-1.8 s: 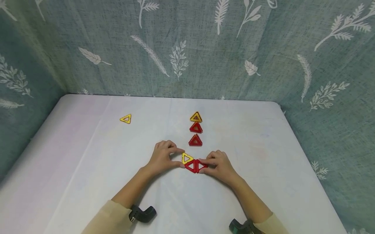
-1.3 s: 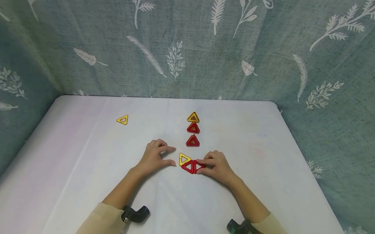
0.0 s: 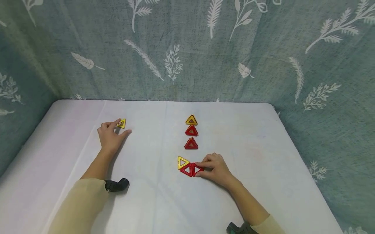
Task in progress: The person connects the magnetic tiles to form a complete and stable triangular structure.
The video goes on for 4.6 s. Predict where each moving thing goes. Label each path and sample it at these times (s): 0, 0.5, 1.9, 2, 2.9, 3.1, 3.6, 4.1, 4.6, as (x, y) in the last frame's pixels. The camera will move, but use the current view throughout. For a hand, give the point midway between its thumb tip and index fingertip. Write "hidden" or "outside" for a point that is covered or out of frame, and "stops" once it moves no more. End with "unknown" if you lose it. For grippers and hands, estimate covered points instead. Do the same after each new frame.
yellow triangular magnetic tile: (122, 124) (125, 126) (137, 146) (138, 149) (155, 165) (159, 169) (173, 177) (179, 176) (180, 177)
left hand: (120, 124) (122, 125) (135, 147) (136, 149) (154, 165) (158, 169) (172, 175) (176, 175) (177, 175)

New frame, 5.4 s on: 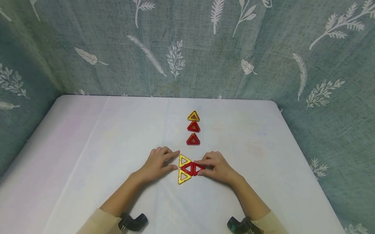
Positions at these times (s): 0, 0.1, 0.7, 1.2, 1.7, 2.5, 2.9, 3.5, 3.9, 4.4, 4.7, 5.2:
left hand: (175, 160) (176, 159) (177, 159) (176, 162) (176, 162) (174, 165) (174, 168) (176, 171) (176, 171) (180, 167) stops
right hand: (191, 168) (191, 168) (192, 166) (192, 166) (194, 166) (195, 169) (195, 169) (188, 171) (184, 172) (184, 168) (183, 167) (184, 174)

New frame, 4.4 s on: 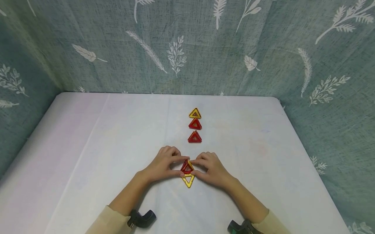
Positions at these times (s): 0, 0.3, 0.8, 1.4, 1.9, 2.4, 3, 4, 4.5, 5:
yellow triangular magnetic tile: (188, 180) (189, 177) (192, 176) (196, 167) (198, 165) (196, 165) (193, 161) (192, 159) (195, 157) (197, 154)
red and yellow magnetic tile assembly: (187, 166) (187, 164) (187, 166) (186, 164) (188, 165) (188, 165) (189, 163) (188, 162) (191, 159) (194, 156)
left hand: (182, 166) (181, 165) (181, 166) (178, 165) (180, 165) (180, 164) (182, 162) (181, 162) (183, 160) (189, 156)
right hand: (186, 167) (186, 165) (187, 173) (195, 167) (195, 166) (192, 165) (189, 163) (187, 163) (191, 160) (193, 158)

